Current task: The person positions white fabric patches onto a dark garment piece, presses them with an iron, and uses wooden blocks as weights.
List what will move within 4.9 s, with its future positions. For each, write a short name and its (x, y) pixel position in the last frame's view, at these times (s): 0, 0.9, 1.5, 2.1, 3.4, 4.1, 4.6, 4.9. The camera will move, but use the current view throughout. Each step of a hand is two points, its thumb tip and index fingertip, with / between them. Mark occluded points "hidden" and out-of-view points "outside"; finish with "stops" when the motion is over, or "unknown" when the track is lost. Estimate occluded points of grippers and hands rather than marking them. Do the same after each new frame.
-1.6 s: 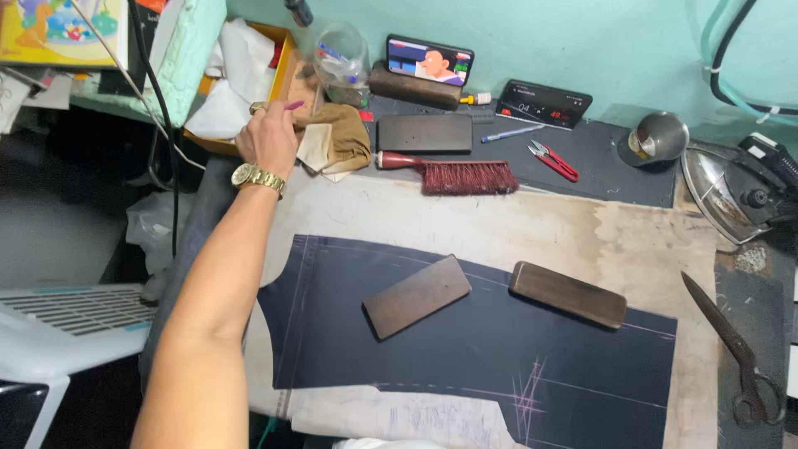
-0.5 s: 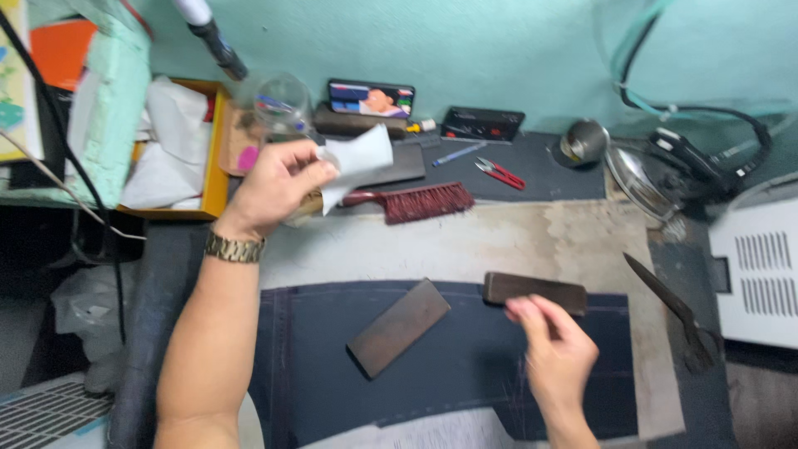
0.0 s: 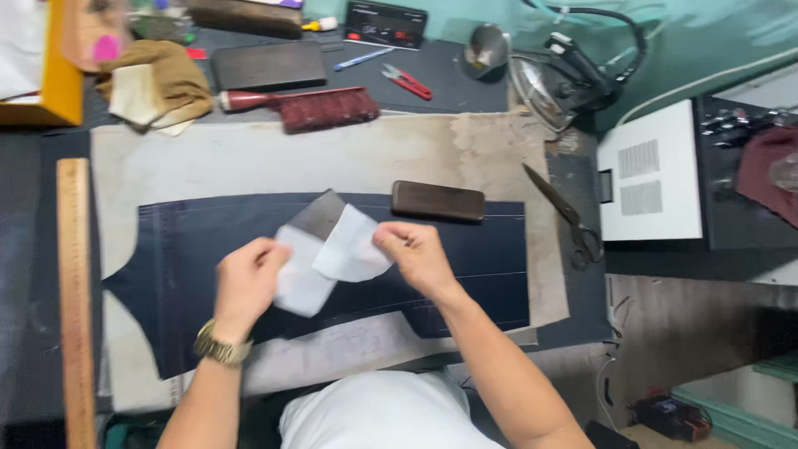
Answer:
steam iron with black handle: (559, 82) (559, 82) (559, 82) hidden hidden (500, 213) (423, 253) (426, 239)
white square fabric patch: (354, 247) (397, 286) (424, 261) (424, 282) (425, 291) stops
white square fabric patch: (301, 273) (224, 302) stops
left hand: (282, 247)/(280, 245) (388, 291)/(387, 292) (409, 276)/(405, 283) (398, 304)/(398, 298) (436, 328)/(433, 304) (451, 355)/(460, 347) unknown
right hand: (374, 234)/(372, 229) (577, 107)/(579, 93) (432, 271)/(434, 260) (439, 287)/(448, 270) unknown

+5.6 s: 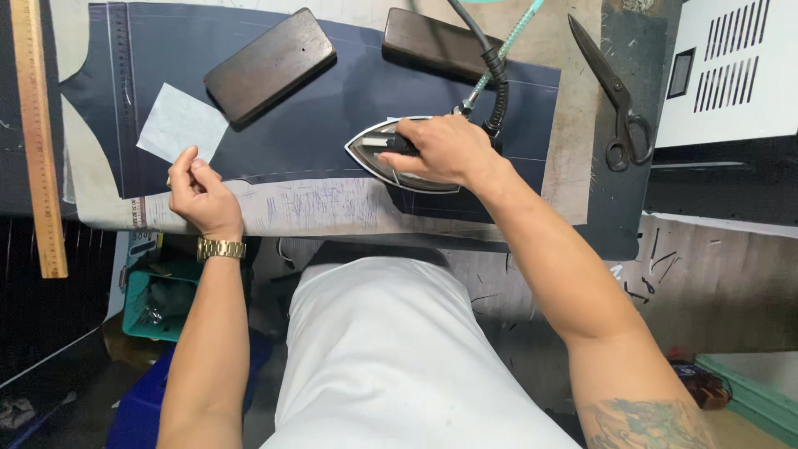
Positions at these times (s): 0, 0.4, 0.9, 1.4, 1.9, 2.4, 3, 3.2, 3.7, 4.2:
steam iron with black handle: (414, 155) (416, 176) (417, 116) (433, 122) (434, 120) (433, 123) (416, 120) (404, 134) (420, 183) (406, 147)
left hand: (196, 162)/(197, 149) (202, 160)/(204, 148) (209, 160)/(210, 152) (219, 159)/(210, 149) stops
right hand: (384, 160)/(412, 147) (381, 162)/(413, 156) (376, 99)/(415, 95) (396, 103)/(431, 98) (398, 104)/(429, 97) (399, 113)/(425, 104) (378, 108)/(407, 102) (366, 138)/(396, 125) (385, 187)/(414, 177) (369, 132)/(405, 125)

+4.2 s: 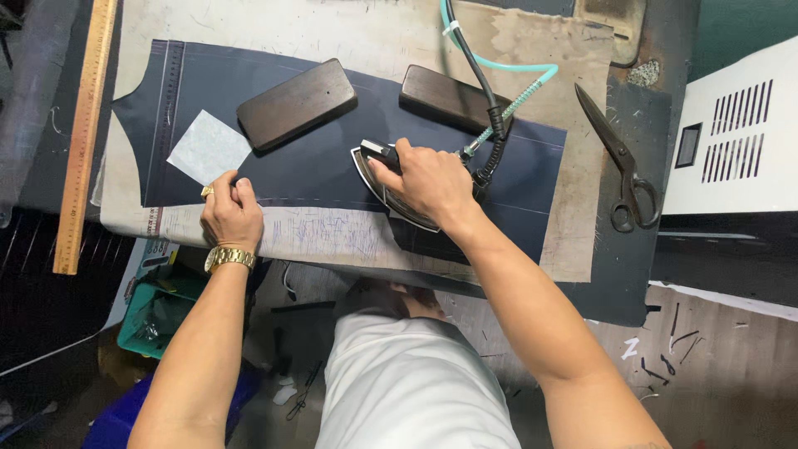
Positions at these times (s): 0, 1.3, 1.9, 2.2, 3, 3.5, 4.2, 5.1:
steam iron with black handle: (408, 185) (390, 171) (406, 219) (435, 202) (428, 188) (411, 167) (431, 170) (422, 186)
right hand: (374, 167)/(410, 165) (352, 171)/(385, 161) (374, 217)/(403, 210) (407, 179)/(442, 183) (398, 171)/(432, 171) (378, 146)/(411, 148) (399, 149)/(431, 149) (389, 179)/(419, 173)

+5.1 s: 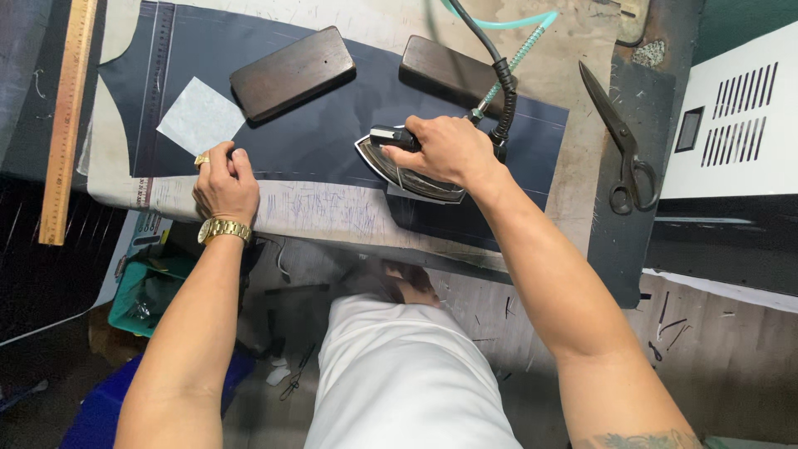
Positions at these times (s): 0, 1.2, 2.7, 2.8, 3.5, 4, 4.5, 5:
steam iron with black handle: (421, 160) (415, 191) (418, 143) (418, 142) (433, 137) (435, 141) (391, 135) (392, 164)
right hand: (388, 152)/(419, 147) (380, 194)/(413, 185) (384, 117)/(423, 120) (383, 116)/(423, 121) (404, 108)/(444, 116) (405, 125)/(449, 125) (357, 131)/(398, 120) (360, 167)/(391, 156)

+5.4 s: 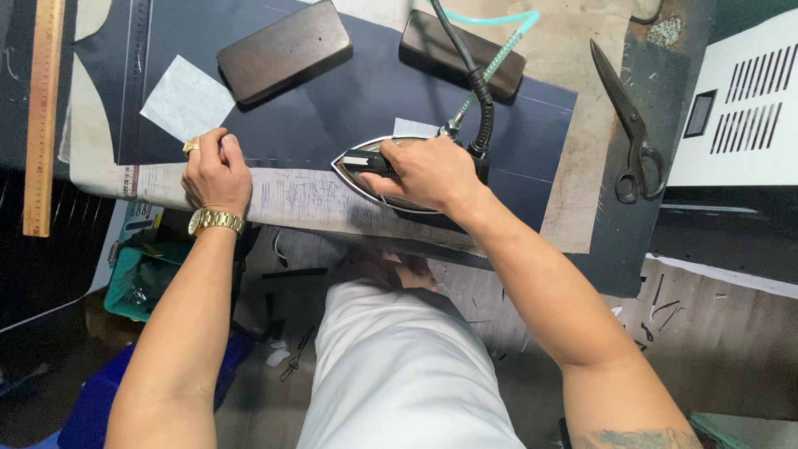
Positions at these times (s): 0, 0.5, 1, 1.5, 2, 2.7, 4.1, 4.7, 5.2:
steam iron with black handle: (399, 173) (415, 137) (432, 122) (431, 123) (438, 139) (461, 172) (333, 151) (435, 184) (438, 185)
right hand: (367, 179)/(400, 166) (382, 114)/(422, 118) (401, 98)/(439, 98) (400, 99)/(438, 99) (406, 124)/(443, 124) (435, 152)/(470, 158) (298, 170)/(323, 146) (414, 193)/(447, 182) (413, 188)/(437, 173)

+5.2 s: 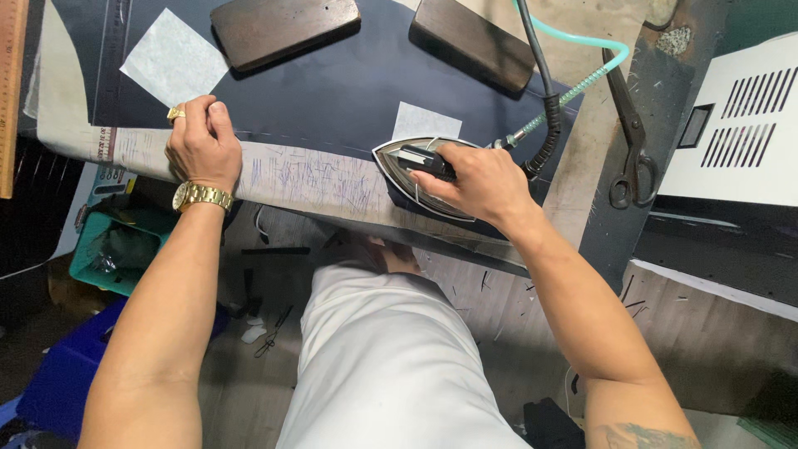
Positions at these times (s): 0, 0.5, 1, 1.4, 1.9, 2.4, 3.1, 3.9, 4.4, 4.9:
steam iron with black handle: (443, 177) (411, 167) (429, 164) (426, 119) (439, 110) (391, 115) (415, 120) (488, 147) (580, 189) (695, 28)
flat dark block with small hole: (284, 25) (284, 25) (284, 25) (284, 25) (284, 25) (284, 25) (291, 29) (364, 105) (430, 181) outside
left hand: (216, 104)/(214, 101) (216, 105)/(215, 102) (216, 104)/(214, 102) (214, 106)/(215, 101) (215, 107)/(216, 102) (215, 104)/(218, 99) (272, 40)/(269, 20) (364, 113)/(371, 69) (436, 193)/(460, 158) (388, 8)/outside
right hand: (418, 178)/(442, 164) (382, 170)/(412, 161) (404, 147)/(439, 148) (400, 86)/(447, 96) (412, 73)/(454, 84) (356, 127)/(388, 123) (397, 105)/(432, 106) (484, 126)/(508, 141) (580, 163)/(594, 174) outside/(714, 13)

